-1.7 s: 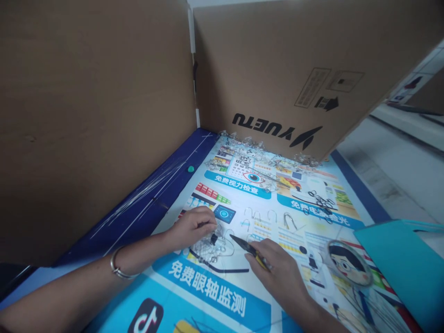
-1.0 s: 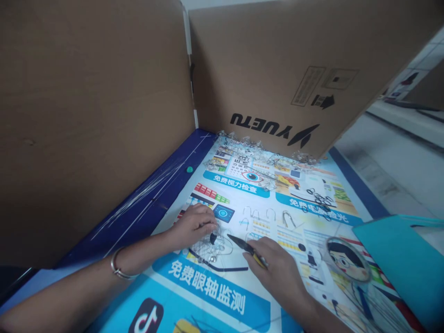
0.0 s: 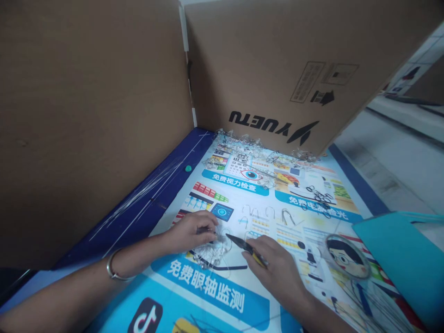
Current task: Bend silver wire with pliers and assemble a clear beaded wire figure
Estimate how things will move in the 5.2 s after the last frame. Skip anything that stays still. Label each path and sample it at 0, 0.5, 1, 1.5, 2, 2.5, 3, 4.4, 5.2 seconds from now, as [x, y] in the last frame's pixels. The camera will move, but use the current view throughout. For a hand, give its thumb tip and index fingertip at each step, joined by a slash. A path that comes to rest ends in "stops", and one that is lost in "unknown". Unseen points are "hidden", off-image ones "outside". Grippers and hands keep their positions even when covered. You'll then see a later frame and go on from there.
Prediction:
clear beaded silver wire figure: [218, 244] [217, 246] [215, 247] [214, 247] [216, 248] [217, 248] [215, 250] [229, 265] [228, 258]
left hand: [216, 237]/[215, 238] [213, 241]/[215, 241] [205, 242]/[213, 242] [209, 236]/[211, 240] [219, 234]/[215, 241] [216, 227]/[215, 237] [215, 233]/[215, 241] [227, 243]/[224, 250] [223, 238]/[219, 246]
right hand: [248, 251]/[245, 244] [248, 253]/[244, 245] [248, 254]/[246, 245] [247, 254]/[245, 245] [246, 254]/[244, 245] [247, 252]/[244, 245] [244, 252]/[243, 247] [242, 256]/[242, 262] [253, 254]/[249, 254]

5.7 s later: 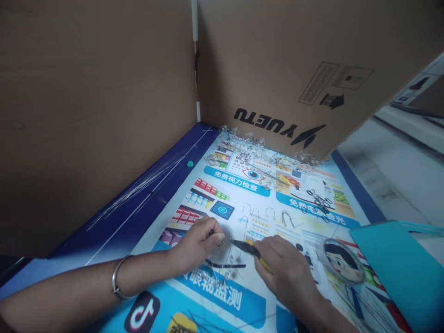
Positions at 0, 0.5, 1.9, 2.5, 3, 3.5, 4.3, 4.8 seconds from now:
yellow-handled needle-nose pliers: [250, 249] [250, 252] [250, 253] [248, 256] [246, 260] [248, 258] [246, 259] [245, 261]
clear beaded silver wire figure: [224, 254] [223, 257] [223, 259] [220, 263] [216, 268] [216, 267] [214, 268] [212, 269]
left hand: [222, 233]/[219, 243] [224, 233]/[220, 244] [224, 235]/[220, 245] [224, 237]/[219, 247] [225, 238]/[219, 247] [227, 240]/[218, 250] [226, 242]/[217, 248] [223, 244]/[219, 250]
right hand: [259, 253]/[253, 250] [258, 253]/[253, 249] [262, 257]/[253, 250] [262, 260]/[251, 251] [260, 265]/[248, 256] [263, 262]/[251, 253] [261, 267]/[248, 254] [260, 268]/[247, 256]

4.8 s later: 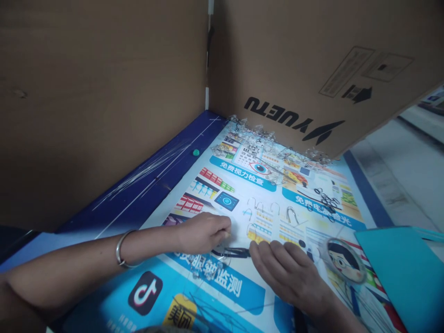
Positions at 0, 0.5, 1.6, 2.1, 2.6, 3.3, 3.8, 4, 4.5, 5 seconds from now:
yellow-handled needle-nose pliers: [248, 253] [246, 256] [256, 245] [260, 242] [253, 249] [250, 249] stops
clear beaded silver wire figure: [215, 257] [214, 260] [219, 255] [223, 250] [225, 251] [223, 252] stops
left hand: [227, 234]/[222, 240] [225, 236]/[224, 241] [229, 239]/[226, 244] [229, 228]/[223, 235] [233, 226]/[225, 235] [233, 235]/[229, 244] [235, 235]/[227, 244] [234, 235]/[226, 242] [232, 232]/[225, 239] [232, 232]/[224, 238]
right hand: [263, 261]/[250, 248] [262, 264]/[248, 252] [260, 246]/[253, 243] [263, 245]/[257, 238] [257, 249]/[252, 245] [254, 249]/[249, 247] [254, 249]/[249, 250] stops

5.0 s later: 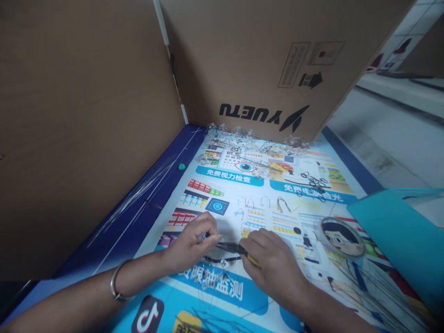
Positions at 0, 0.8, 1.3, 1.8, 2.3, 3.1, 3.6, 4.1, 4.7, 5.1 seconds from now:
yellow-handled needle-nose pliers: [241, 249] [242, 248] [243, 251] [250, 242] [253, 253] [252, 248] [250, 247] [245, 247] [242, 252] [245, 253]
left hand: [220, 235]/[213, 244] [219, 237]/[217, 245] [218, 239]/[219, 246] [217, 234]/[215, 243] [213, 230]/[211, 239] [214, 230]/[213, 241] [217, 234]/[218, 242] [217, 235]/[216, 245] [216, 237]/[215, 246] [221, 246]/[222, 251]
right hand: [244, 250]/[240, 251] [245, 251]/[243, 252] [249, 252]/[245, 252] [255, 246]/[249, 243] [258, 257]/[257, 258] [256, 251]/[253, 254] [257, 249]/[257, 254] [262, 254]/[252, 251] [258, 260]/[250, 260] [260, 261]/[251, 260]

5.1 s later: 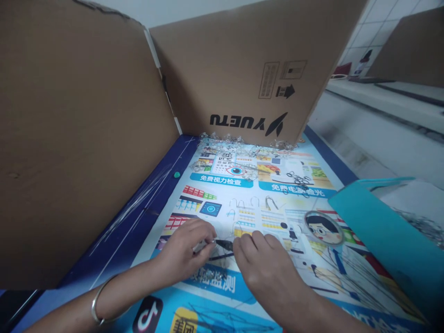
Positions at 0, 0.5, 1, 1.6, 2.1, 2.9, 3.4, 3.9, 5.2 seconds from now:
yellow-handled needle-nose pliers: [233, 247] [234, 245] [244, 245] [238, 246] [237, 242] [237, 244] [235, 244] [233, 245] [241, 251]
clear beaded silver wire figure: [212, 258] [213, 256] [208, 249] [207, 250] [211, 252] [211, 253] [209, 253] stops
left hand: [211, 242]/[212, 246] [211, 234]/[214, 239] [203, 229]/[204, 236] [204, 233]/[202, 240] [204, 234]/[206, 238] [207, 235]/[206, 241] [203, 230]/[202, 239] [203, 232]/[199, 239] [202, 232]/[206, 235]
right hand: [246, 253]/[239, 252] [246, 248]/[241, 250] [247, 247]/[247, 249] [244, 247]/[243, 250] [246, 244]/[243, 243] [252, 248]/[243, 243] [249, 250]/[238, 240] [247, 252]/[237, 242] [248, 251]/[245, 254]

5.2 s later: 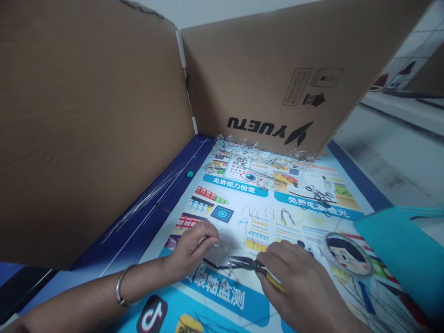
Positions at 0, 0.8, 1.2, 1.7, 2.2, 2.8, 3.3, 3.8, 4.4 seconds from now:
yellow-handled needle-nose pliers: [256, 266] [244, 259] [245, 261] [248, 260] [247, 261] [279, 237] [277, 242] [283, 227] [271, 215]
left hand: [215, 238]/[219, 242] [217, 244]/[221, 248] [218, 247]/[221, 252] [217, 244]/[221, 250] [218, 245]/[219, 252] [218, 236]/[214, 244] [217, 240]/[213, 248] [217, 241]/[213, 249] [218, 245]/[215, 254]
right hand: [264, 267]/[261, 270] [251, 260]/[247, 259] [252, 263]/[247, 261] [254, 264]/[251, 265] [253, 265]/[251, 269] [285, 238]/[287, 243] [278, 245]/[281, 245] [282, 228]/[289, 233] [275, 219]/[277, 221]

